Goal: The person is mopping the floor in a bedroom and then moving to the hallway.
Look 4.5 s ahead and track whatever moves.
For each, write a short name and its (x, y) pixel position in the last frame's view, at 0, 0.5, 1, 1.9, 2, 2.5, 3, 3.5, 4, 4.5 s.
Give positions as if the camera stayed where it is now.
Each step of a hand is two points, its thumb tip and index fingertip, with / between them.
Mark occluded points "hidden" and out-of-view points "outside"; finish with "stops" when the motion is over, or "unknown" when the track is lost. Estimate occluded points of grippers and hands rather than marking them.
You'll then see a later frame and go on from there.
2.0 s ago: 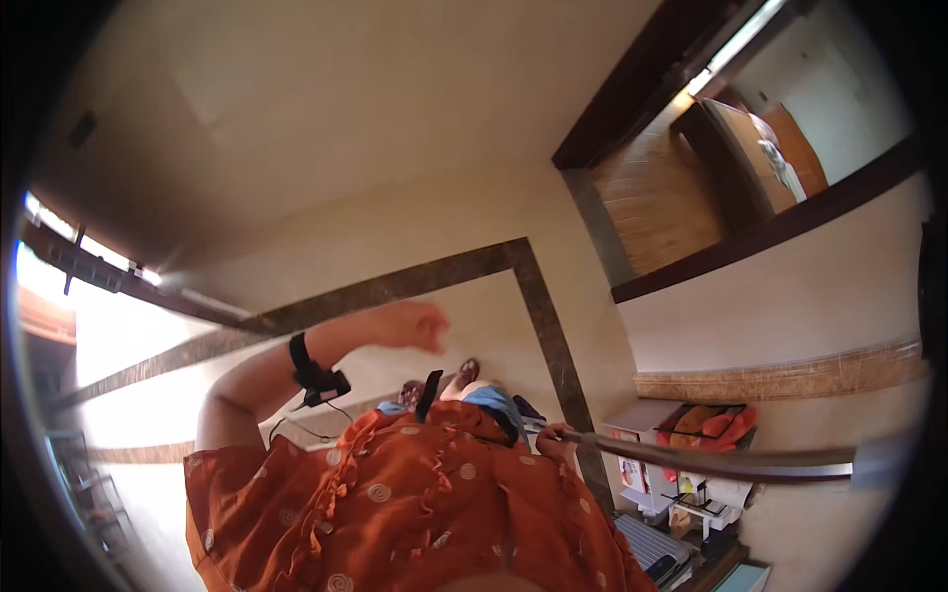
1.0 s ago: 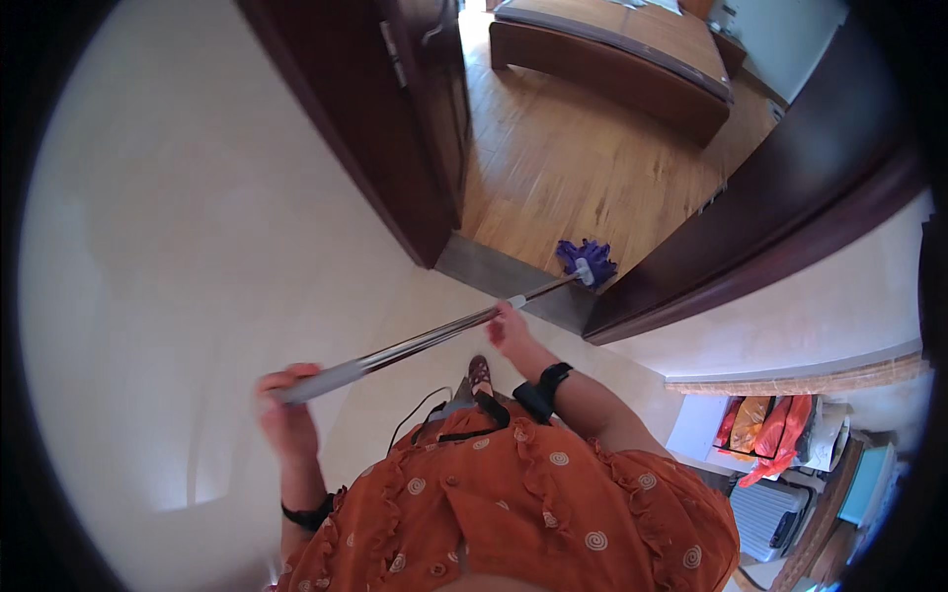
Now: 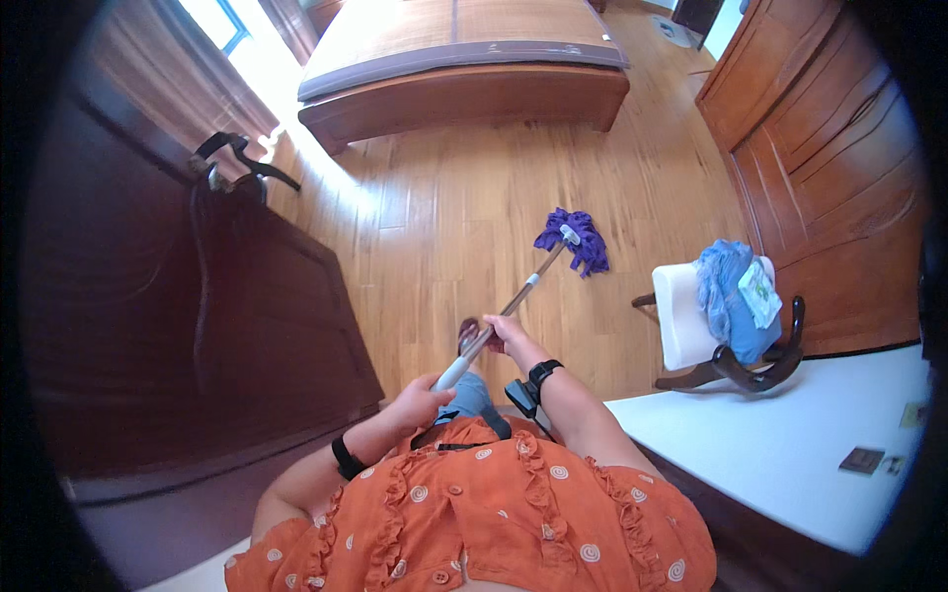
mop with purple head and metal handle: (532, 280) (612, 146) (656, 84) (678, 28) (679, 25) (673, 12) (675, 5) outside outside outside
left hand: (454, 382)/(455, 375) (600, 206)/(590, 205) (657, 117)/(653, 121) (690, 38)/(688, 40) (689, 36)/(687, 37) (674, 18)/(672, 21) (673, 10)/(671, 13) outside outside outside
right hand: (486, 305)/(481, 319) (579, 192)/(576, 197) (634, 114)/(631, 119) (667, 47)/(666, 50) (668, 42)/(667, 46) (660, 21)/(660, 25) (667, 10)/(667, 14) (651, 7)/(650, 6) outside outside

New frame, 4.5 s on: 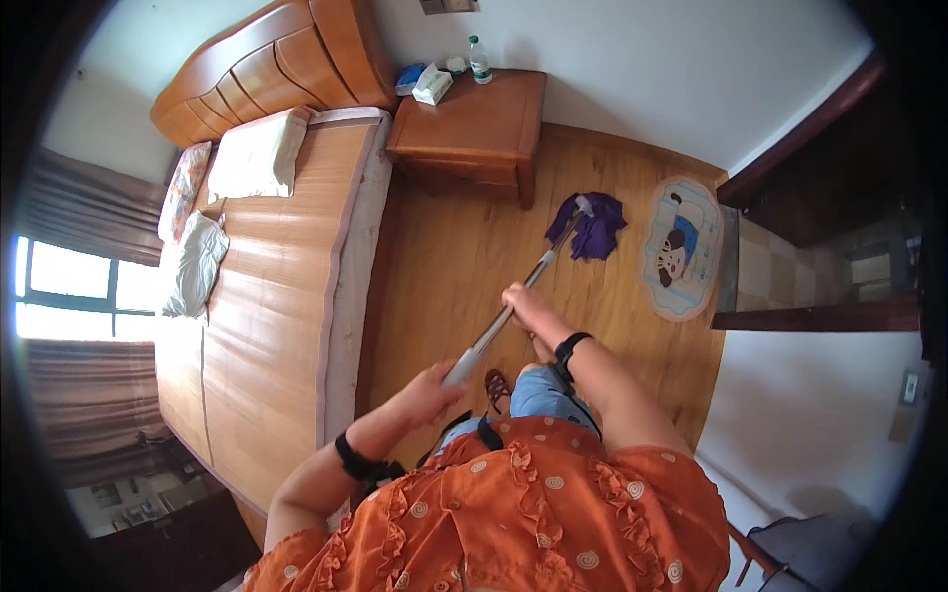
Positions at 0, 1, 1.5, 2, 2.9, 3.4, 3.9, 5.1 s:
mop with purple head and metal handle: (547, 259) (521, 230) (516, 251) (403, 442) (351, 373) (319, 501) (395, 462) (321, 546)
left hand: (467, 384)/(469, 375) (448, 375)/(449, 363) (460, 383)/(464, 370) (373, 587)/(372, 570) (324, 500)/(331, 486) outside (284, 530)/(288, 529) outside
right hand: (513, 305)/(508, 302) (503, 305)/(501, 302) (511, 296)/(511, 295) (420, 491)/(418, 484) (380, 406)/(380, 398) (334, 539)/(330, 528) (373, 481)/(376, 474) (315, 550)/(315, 545)

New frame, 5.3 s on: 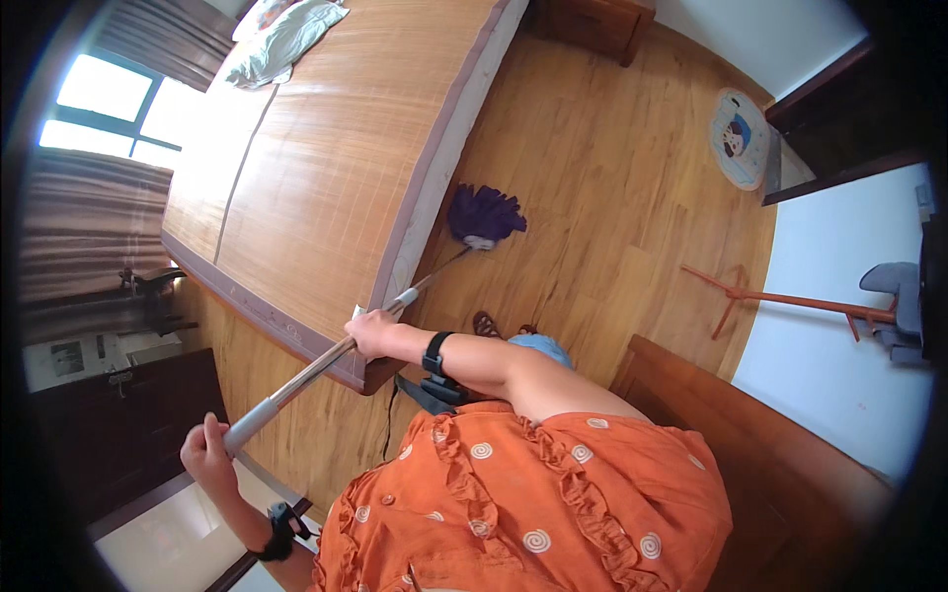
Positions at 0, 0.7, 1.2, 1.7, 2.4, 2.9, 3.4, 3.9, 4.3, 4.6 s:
mop with purple head and metal handle: (406, 297) (625, 352) (397, 361) (392, 406) (511, 530) (443, 543) (332, 437) (358, 478) (412, 561) (395, 576)
left hand: (208, 412)/(221, 429) (496, 339)/(482, 334) (225, 436)/(221, 426) (194, 429)/(206, 439) (429, 511)/(417, 498) (324, 567)/(313, 548) (199, 485)/(203, 481) (180, 422)/(187, 425) (382, 539)/(377, 533) (384, 568)/(384, 557)
right hand: (356, 346)/(360, 336) (576, 329)/(585, 334) (356, 345)/(369, 347) (333, 403)/(346, 391) (482, 466)/(486, 465) (429, 464)/(436, 466) (324, 372)/(329, 367) (315, 424)/(328, 418) (409, 517)/(418, 517) (407, 545)/(409, 547)

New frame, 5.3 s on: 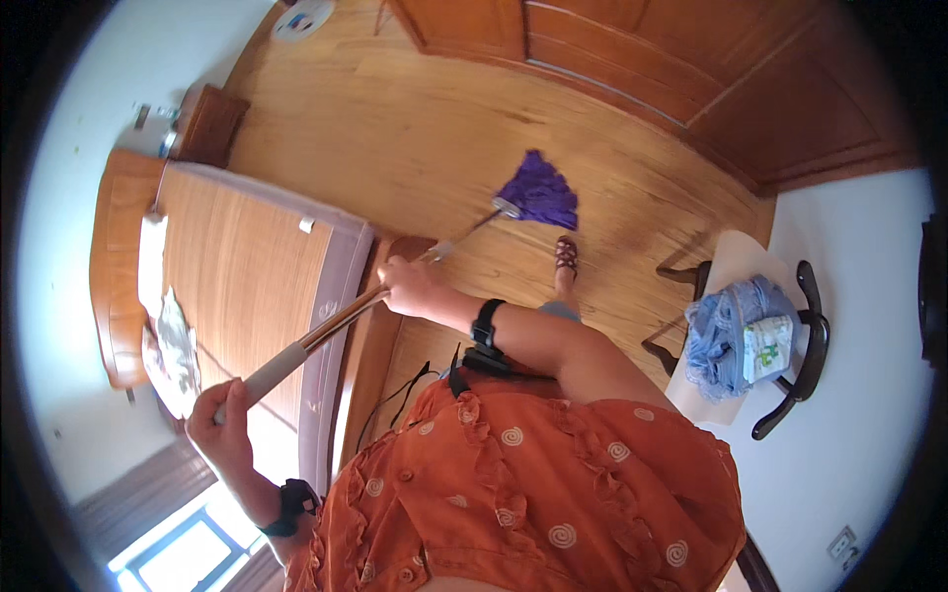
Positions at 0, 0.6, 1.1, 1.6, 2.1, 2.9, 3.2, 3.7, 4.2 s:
mop with purple head and metal handle: (440, 250) (482, 330) (645, 390) (465, 450) (402, 488) (648, 519) (616, 539) (558, 530) (430, 509)
left hand: (234, 382)/(232, 380) (231, 423)/(254, 429) (516, 398)/(503, 389) (339, 560)/(337, 554) (316, 589)/(322, 584) (563, 567)/(564, 561) (598, 581)/(592, 576) (520, 552)/(518, 546) (353, 568)/(357, 562)
right hand: (386, 290)/(389, 278) (415, 346)/(426, 338) (591, 361)/(596, 357) (430, 430)/(435, 425) (377, 492)/(382, 482) (613, 479)/(617, 474) (606, 501)/(611, 497) (558, 510)/(568, 501) (454, 464)/(453, 455)

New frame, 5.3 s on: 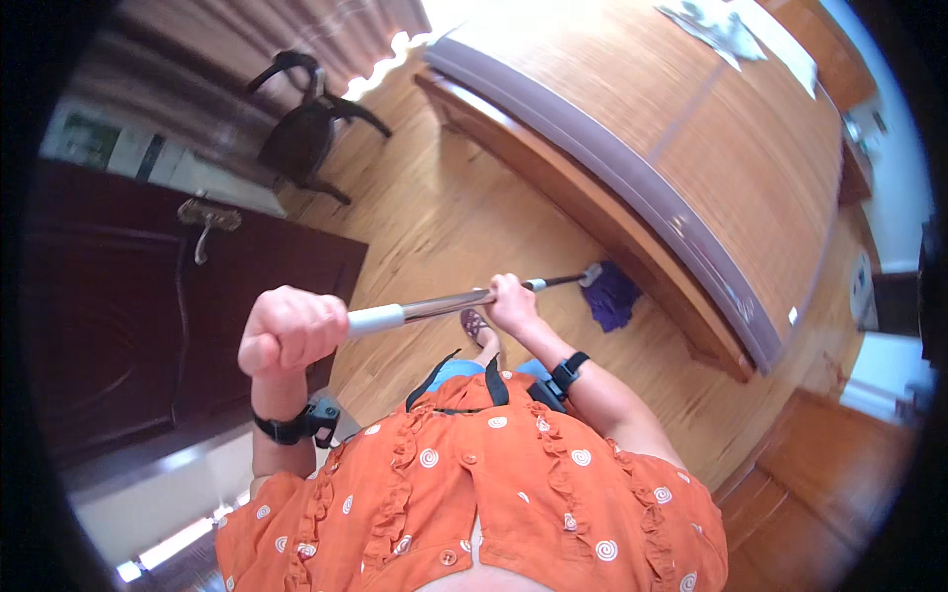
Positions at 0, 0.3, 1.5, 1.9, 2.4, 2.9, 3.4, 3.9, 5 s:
mop with purple head and metal handle: (533, 286) (374, 216) (323, 198) (319, 254) (465, 309) (520, 437) (309, 387) (330, 437) (242, 479)
left hand: (276, 356)/(292, 367) (271, 354)/(267, 379) (209, 317)/(226, 340) (164, 362)/(180, 379) (218, 282)/(228, 308) (363, 396)/(345, 410) (162, 450)/(175, 456) (153, 424)/(166, 441) (173, 514)/(178, 515)
right hand: (479, 287)/(495, 286) (373, 259)/(380, 253) (339, 256)/(341, 251) (318, 302)/(317, 294) (420, 308)/(426, 305) (504, 399)/(506, 399) (298, 365)/(306, 361) (297, 412)/(306, 405) (248, 445)/(254, 442)

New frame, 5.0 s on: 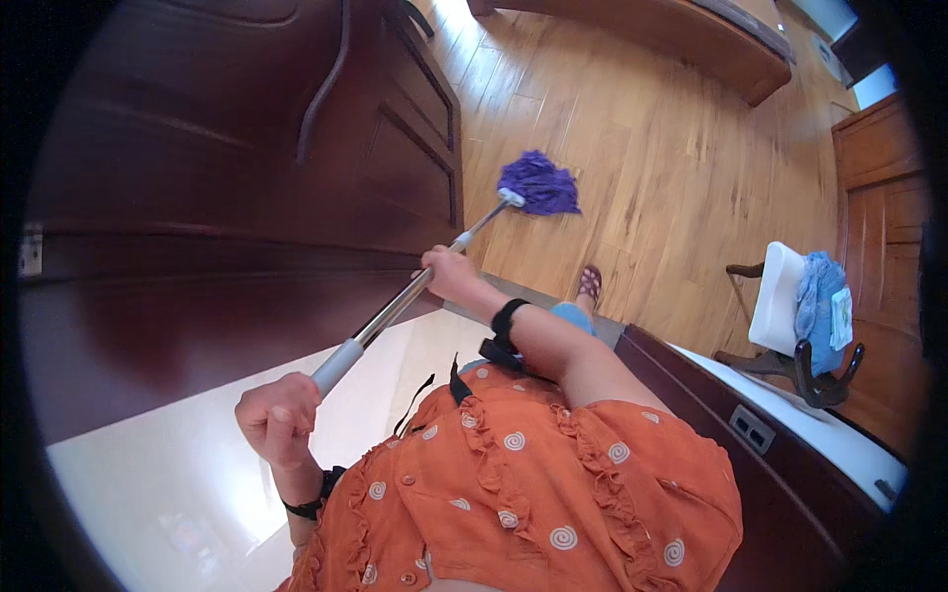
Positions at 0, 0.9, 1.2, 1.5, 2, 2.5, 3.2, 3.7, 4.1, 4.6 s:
mop with purple head and metal handle: (462, 241) (604, 384) (484, 436) (369, 471) (468, 485) (525, 530) (615, 575) (592, 590) (550, 579) (410, 503)
left hand: (277, 401)/(298, 422) (420, 431)/(411, 454) (330, 545)/(328, 540) (273, 578)/(285, 578) (286, 522)/(300, 538) (325, 556)/(339, 568) outside outside outside outside
right hand: (423, 269)/(430, 265) (560, 364)/(564, 359) (454, 398)/(466, 396) (364, 448)/(368, 443) (435, 462)/(440, 454) (476, 501)/(480, 492) (594, 529)/(597, 526) (561, 556)/(565, 549) (512, 540)/(511, 534) (404, 487)/(401, 483)

